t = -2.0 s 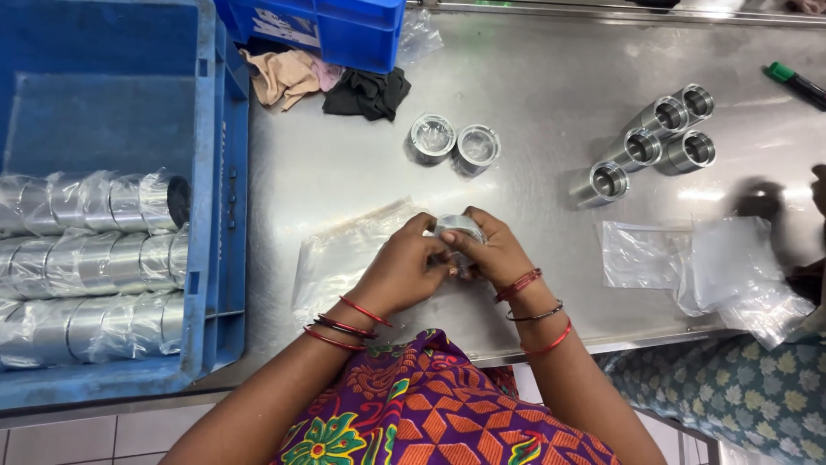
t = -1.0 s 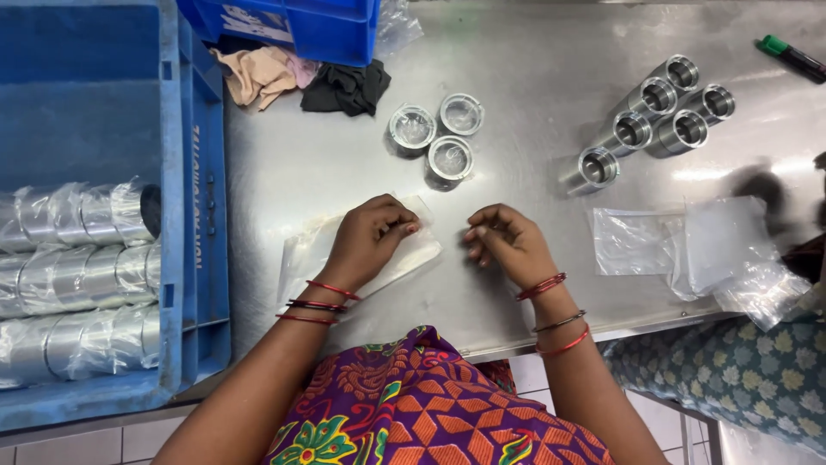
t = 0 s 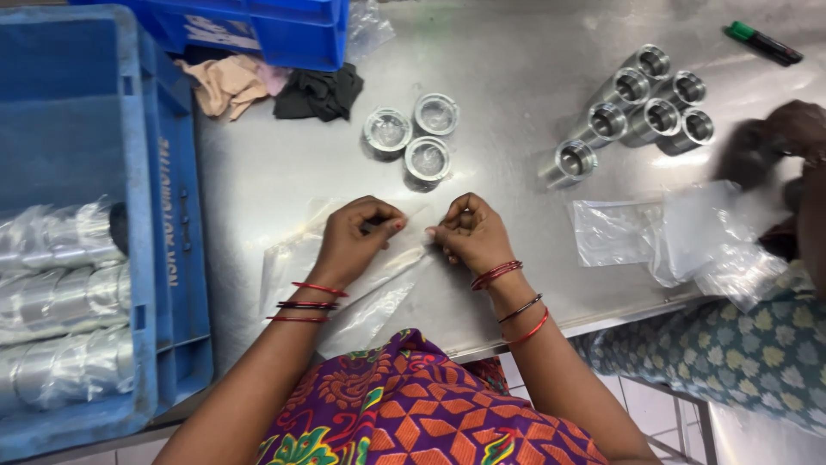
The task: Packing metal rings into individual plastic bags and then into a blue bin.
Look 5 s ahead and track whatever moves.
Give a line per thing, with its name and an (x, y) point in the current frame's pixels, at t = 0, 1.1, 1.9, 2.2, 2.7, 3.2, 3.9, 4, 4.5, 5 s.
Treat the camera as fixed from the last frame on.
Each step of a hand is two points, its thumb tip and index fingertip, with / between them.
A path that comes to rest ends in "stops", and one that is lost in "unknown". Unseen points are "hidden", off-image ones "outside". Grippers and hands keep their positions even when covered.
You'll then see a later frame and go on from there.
shiny metal ring: (574, 160) (406, 224) (331, 232) (385, 217) (392, 212) (487, 199) (469, 138) stops
small clear plastic bag: (400, 245) (381, 234) (338, 231) (357, 204) (399, 228) (487, 199) (469, 137) stops
small clear plastic bag: hidden hidden hidden hidden hidden (361, 256) (382, 249) (385, 251) (379, 247) (378, 243)
left hand: (403, 226)/(403, 224) (390, 212)/(389, 209) (318, 220)/(318, 217) (315, 184)/(316, 183) (377, 256)/(376, 246) (367, 246)/(371, 229) (381, 233)/(380, 231) (386, 232)/(384, 229) (378, 243)/(372, 234) (362, 230)/(363, 230)
right hand: (432, 228)/(451, 220) (431, 231)/(443, 197) (343, 241)/(342, 204) (363, 255)/(376, 198) (392, 220)/(392, 198) (474, 207)/(483, 192) (431, 218)/(426, 214) (412, 221)/(409, 225) (402, 232)/(406, 234) (404, 225)/(416, 214)

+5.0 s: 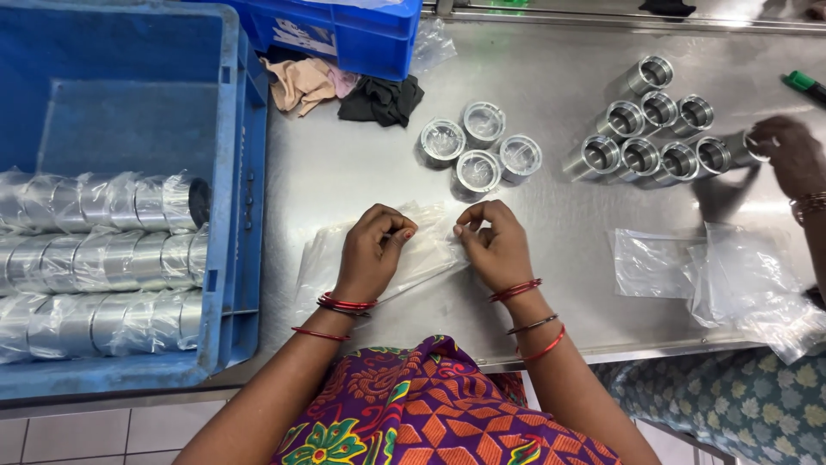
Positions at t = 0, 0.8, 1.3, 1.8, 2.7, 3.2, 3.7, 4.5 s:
shiny metal ring: (599, 155) (599, 155) (595, 152) (490, 245) (410, 227) (406, 222) (388, 241) (374, 257)
small clear plastic bag: (423, 245) (413, 245) (422, 242) (428, 248) (381, 253) (381, 251) (374, 253) (361, 263)
left hand: (409, 231)/(410, 231) (397, 222)/(399, 223) (420, 236)/(420, 236) (430, 244)/(430, 243) (363, 240)/(361, 238) (370, 239)/(369, 238) (363, 239)/(361, 237) (344, 254)/(345, 252)
right hand: (450, 231)/(462, 222) (443, 236)/(446, 246) (579, 180)/(600, 131) (499, 263)/(497, 217) (434, 246)/(436, 223) (431, 239)/(433, 214) (407, 253)/(404, 230) (394, 265)/(380, 240)

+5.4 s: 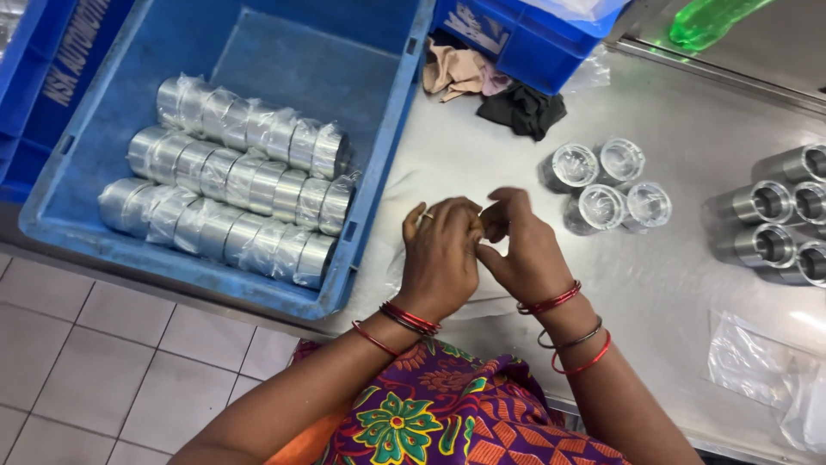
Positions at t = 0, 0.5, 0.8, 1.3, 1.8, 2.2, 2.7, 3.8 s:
shiny metal ring: (488, 226) (489, 221) (490, 218) (491, 212) (341, 141) (362, 120) stops
small clear plastic bag: (483, 230) (559, 250) (544, 239) (492, 224) (341, 141) (362, 120) stops
stack of clear plastic bags: (439, 271) (439, 271) (439, 271) (439, 271) (439, 271) (439, 271) (439, 271) (461, 267)
flat clear plastic bag: hidden hidden hidden (482, 314) (482, 314) (482, 314) (482, 314) (515, 312)
left hand: (474, 236)/(477, 226) (578, 204)/(572, 203) (552, 236)/(547, 234) (470, 242)/(476, 227) (244, 156)/(228, 102) (323, 187)/(320, 149) (502, 276)/(511, 264) (476, 245)/(462, 222)
right hand: (473, 254)/(492, 203) (488, 279)/(521, 196) (514, 231)/(513, 213) (517, 203)/(491, 207) (333, 105)/(314, 112) (501, 133)/(467, 127) (586, 242)/(689, 185) (578, 299)/(584, 293)

